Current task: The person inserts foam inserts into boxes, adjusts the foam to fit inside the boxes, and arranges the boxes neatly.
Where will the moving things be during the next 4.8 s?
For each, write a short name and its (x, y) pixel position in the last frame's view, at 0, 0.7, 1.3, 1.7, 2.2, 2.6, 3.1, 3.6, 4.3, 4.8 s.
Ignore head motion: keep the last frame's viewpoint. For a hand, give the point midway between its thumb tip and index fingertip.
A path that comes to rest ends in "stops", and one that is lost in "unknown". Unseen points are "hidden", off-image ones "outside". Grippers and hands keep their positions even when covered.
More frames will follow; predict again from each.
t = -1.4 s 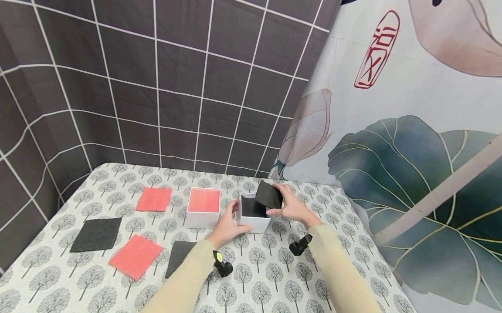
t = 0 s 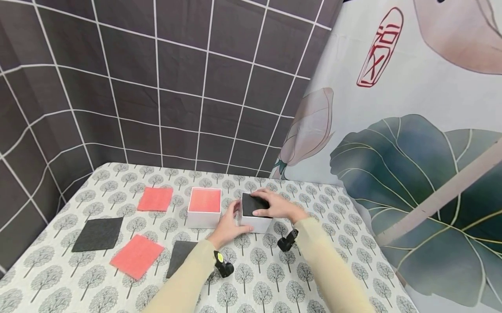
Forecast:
black foam square: (180, 256) (180, 256) (180, 256) (180, 256) (180, 256) (180, 256) (194, 260) (197, 260) (213, 254) (227, 247)
left hand: (250, 214) (249, 214) (248, 212) (248, 219) (232, 239) (209, 253) (197, 262) (199, 261) (214, 255) (227, 247)
right hand: (255, 205) (254, 207) (268, 200) (268, 207) (267, 209) stops

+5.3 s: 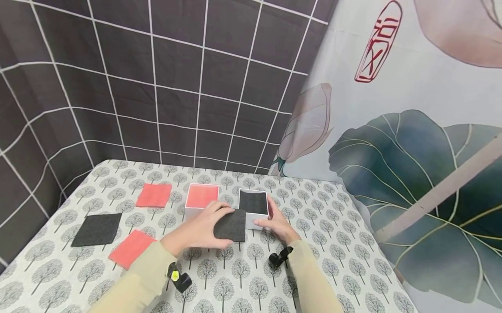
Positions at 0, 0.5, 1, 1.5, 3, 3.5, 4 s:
black foam square: (231, 225) (243, 211) (253, 204) (256, 202) stops
left hand: (236, 228) (247, 214) (256, 205) (260, 203) (261, 203) stops

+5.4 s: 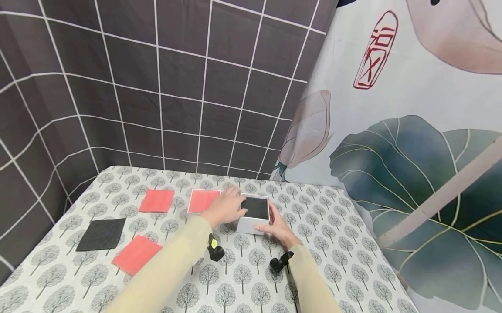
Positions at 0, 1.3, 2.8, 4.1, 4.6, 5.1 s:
black foam square: (101, 235) (101, 235) (101, 235) (109, 230) (119, 224) (134, 221)
left hand: (250, 204) (207, 204) (119, 221) (111, 233) (122, 226) (139, 223)

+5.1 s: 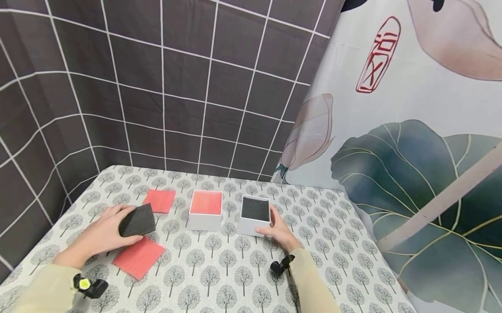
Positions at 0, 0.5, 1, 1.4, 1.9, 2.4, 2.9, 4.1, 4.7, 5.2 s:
black foam square: (137, 222) (151, 221) (164, 220) (175, 219) (188, 219) (202, 219) (217, 218) (245, 213) (257, 210) (260, 209)
left hand: (140, 223) (154, 223) (166, 222) (178, 220) (192, 221) (207, 220) (222, 218) (248, 214) (260, 211) (263, 210)

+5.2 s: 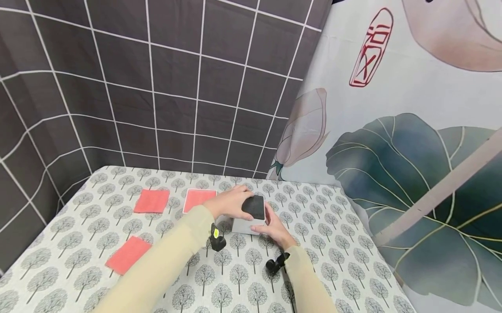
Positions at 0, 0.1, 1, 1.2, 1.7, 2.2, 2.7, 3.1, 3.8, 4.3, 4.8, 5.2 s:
left hand: (257, 208) (257, 208) (258, 209) (258, 210) (265, 209) (259, 207) (243, 202) (244, 202) (229, 198) (200, 196) (169, 210) (149, 241)
right hand: (258, 213) (258, 213) (258, 214) (258, 214) (258, 214) (258, 214) (259, 214) (259, 214) (269, 200) (251, 190) (224, 194) (215, 197)

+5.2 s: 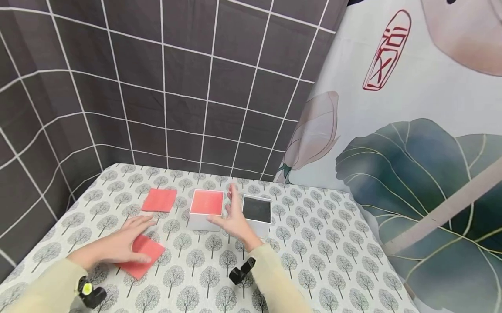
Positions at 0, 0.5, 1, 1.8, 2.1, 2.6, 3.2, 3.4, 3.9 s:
red foam square: (144, 256) (145, 255) (144, 253) (148, 243) (151, 237) (155, 228) (161, 220) (164, 217) (178, 208)
left hand: (156, 240) (146, 256) (146, 259) (150, 245) (154, 241) (162, 230) (169, 223) (172, 219) (188, 211)
right hand: (222, 199) (218, 205) (215, 205) stops

